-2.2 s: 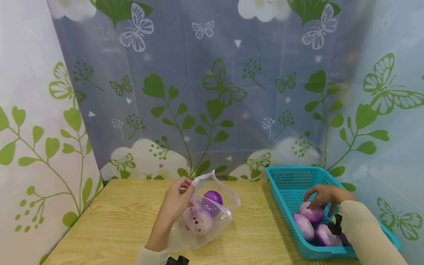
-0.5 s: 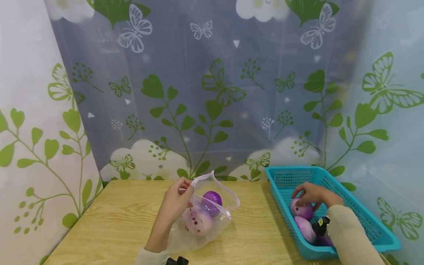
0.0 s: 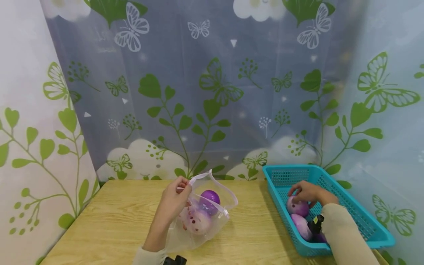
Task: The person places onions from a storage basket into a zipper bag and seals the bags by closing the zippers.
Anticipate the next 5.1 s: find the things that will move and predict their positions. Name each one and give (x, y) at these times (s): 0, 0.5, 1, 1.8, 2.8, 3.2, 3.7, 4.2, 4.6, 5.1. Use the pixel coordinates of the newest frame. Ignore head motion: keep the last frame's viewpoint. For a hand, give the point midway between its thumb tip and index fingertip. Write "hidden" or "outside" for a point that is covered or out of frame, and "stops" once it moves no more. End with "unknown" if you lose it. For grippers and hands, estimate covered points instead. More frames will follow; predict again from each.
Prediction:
purple and white onion: (297, 206) (297, 205) (297, 203) (296, 202) (298, 199) (296, 193) (281, 180) (255, 180) (237, 185) (224, 189)
right hand: (287, 195) (286, 193) (285, 192) (285, 191) (285, 188) (283, 184) (270, 171) (247, 171) (231, 175) (219, 180)

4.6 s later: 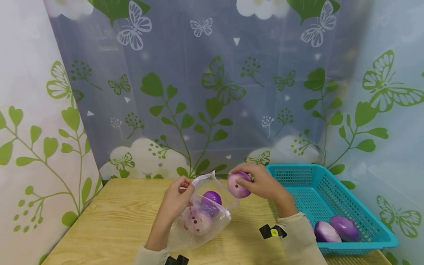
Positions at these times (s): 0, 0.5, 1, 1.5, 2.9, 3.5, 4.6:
purple and white onion: (240, 185) (226, 189) (219, 192) (218, 190) (213, 194) (208, 199) (206, 210)
right hand: (233, 174) (221, 179) (216, 182) (216, 180) (215, 185) (214, 187) (218, 180)

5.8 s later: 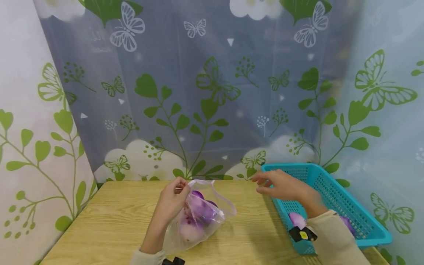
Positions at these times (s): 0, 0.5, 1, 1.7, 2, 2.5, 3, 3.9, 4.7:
deep purple onion: (347, 225) (347, 225) (347, 225) (341, 229) (338, 228) (340, 229) (339, 230) (328, 231) (328, 231)
right hand: (251, 183) (293, 190) (316, 206) (321, 215) (316, 208) (312, 202) (321, 211) (313, 216) (312, 218)

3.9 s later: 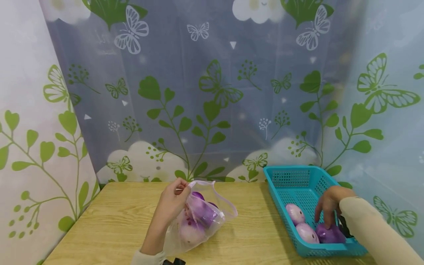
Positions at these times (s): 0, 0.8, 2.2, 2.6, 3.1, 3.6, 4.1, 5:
deep purple onion: (331, 234) (330, 234) (297, 190) (283, 183) (268, 181) (250, 185) (234, 190) (209, 192)
right hand: (315, 219) (314, 221) (290, 180) (281, 175) (267, 172) (248, 176) (233, 182) (211, 185)

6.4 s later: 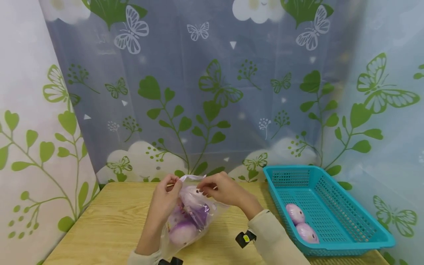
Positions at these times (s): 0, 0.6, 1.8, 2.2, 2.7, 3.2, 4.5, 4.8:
right hand: (201, 187) (230, 177) (288, 192) (288, 201) (290, 204) (289, 204) (286, 205) (286, 199)

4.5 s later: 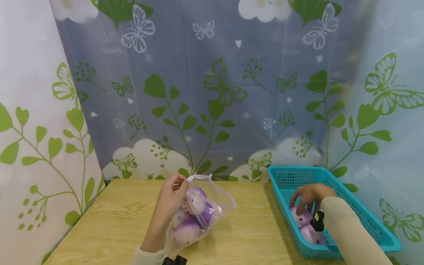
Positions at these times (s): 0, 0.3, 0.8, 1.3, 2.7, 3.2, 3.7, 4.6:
pale purple and white onion: (301, 217) (301, 211) (297, 196) (290, 188) (237, 185) (222, 185) (214, 191) (206, 197)
right hand: (290, 206) (290, 200) (287, 186) (280, 179) (235, 178) (221, 179) (213, 184) (209, 190)

